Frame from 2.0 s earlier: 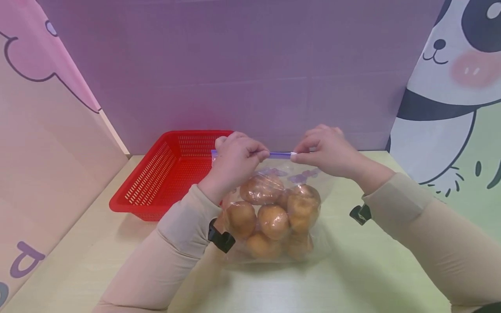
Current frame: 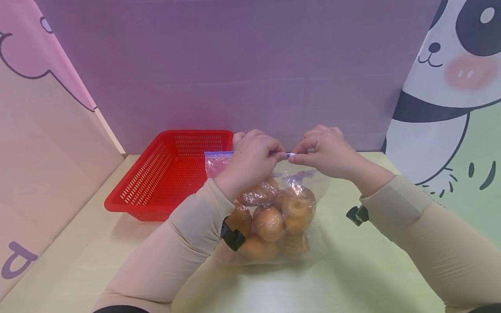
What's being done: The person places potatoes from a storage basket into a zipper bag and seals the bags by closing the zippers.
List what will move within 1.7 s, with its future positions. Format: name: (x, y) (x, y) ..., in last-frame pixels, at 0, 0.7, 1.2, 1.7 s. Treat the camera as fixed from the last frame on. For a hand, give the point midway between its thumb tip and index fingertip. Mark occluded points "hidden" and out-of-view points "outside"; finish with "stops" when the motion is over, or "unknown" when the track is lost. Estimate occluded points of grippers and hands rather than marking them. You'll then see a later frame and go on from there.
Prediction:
right hand: (284, 161) (296, 162) stops

